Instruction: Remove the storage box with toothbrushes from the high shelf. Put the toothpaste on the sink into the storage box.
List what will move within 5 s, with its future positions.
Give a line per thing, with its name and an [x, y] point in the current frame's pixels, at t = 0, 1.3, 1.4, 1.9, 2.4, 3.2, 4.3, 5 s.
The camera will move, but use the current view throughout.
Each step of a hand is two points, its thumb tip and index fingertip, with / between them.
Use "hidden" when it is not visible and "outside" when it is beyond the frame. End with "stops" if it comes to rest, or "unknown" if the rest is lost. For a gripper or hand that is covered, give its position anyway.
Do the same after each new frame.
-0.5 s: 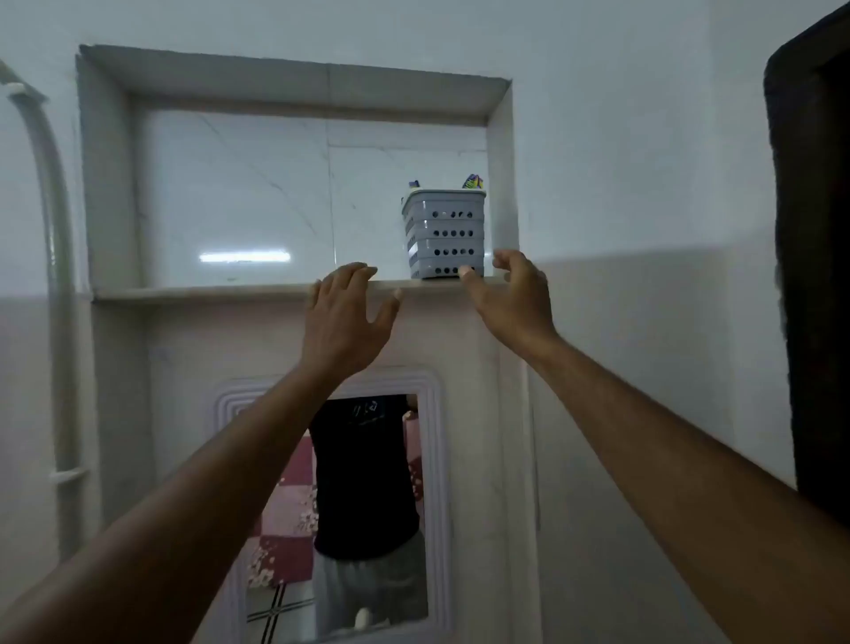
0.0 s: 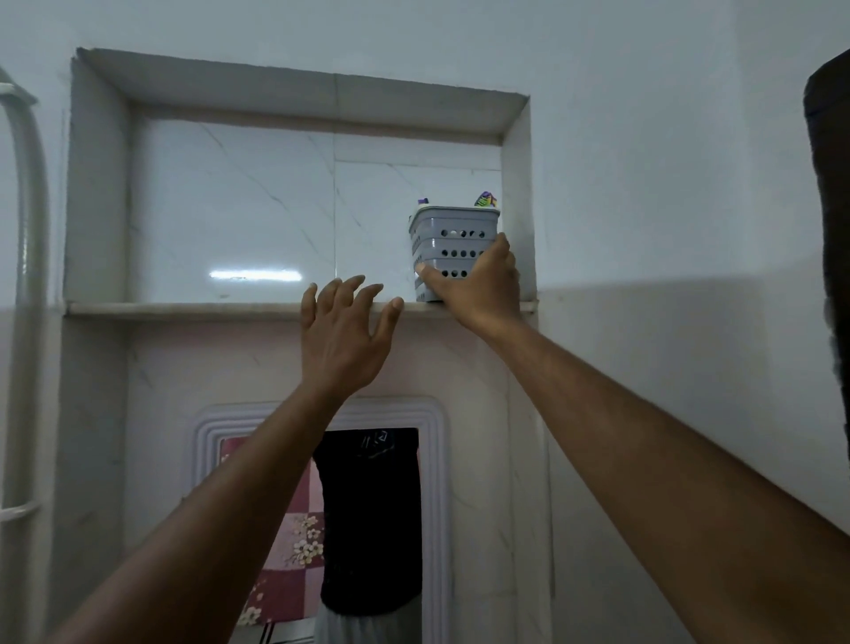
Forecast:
gray perforated toothbrush storage box: [456, 252] [514, 553] [518, 628] outside outside outside outside outside
left hand: [394, 301]/[378, 287] [414, 558]/[397, 516] outside/[390, 601] outside outside outside outside outside
right hand: [420, 266]/[488, 239] [468, 571]/[552, 497] outside/[557, 572] outside outside outside outside outside

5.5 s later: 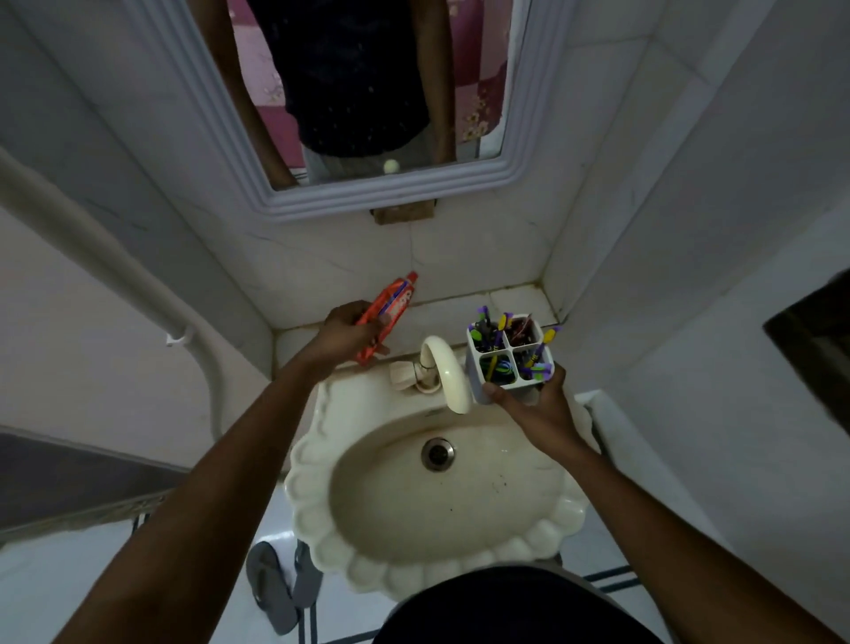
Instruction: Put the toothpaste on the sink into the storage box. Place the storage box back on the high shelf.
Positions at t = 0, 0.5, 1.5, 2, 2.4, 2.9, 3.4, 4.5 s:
gray perforated toothbrush storage box: [509, 359] [499, 356] [505, 357] [514, 341] [624, 251] hidden hidden hidden
purple and red toothpaste tube with white cap: [521, 331] [512, 330] [519, 328] [532, 303] [699, 175] hidden hidden hidden
red toothpaste tube with red cap: [385, 315] [453, 322] [498, 364] [509, 324] [682, 206] hidden hidden hidden
left hand: [386, 321]/[383, 317] [434, 321]/[435, 310] [475, 330]/[474, 331] [457, 318]/[450, 316] [516, 235]/[491, 225] unknown
right hand: [485, 386]/[533, 359] [474, 387]/[519, 358] [468, 397]/[528, 356] [480, 356]/[540, 319] [601, 252]/[662, 191] unknown

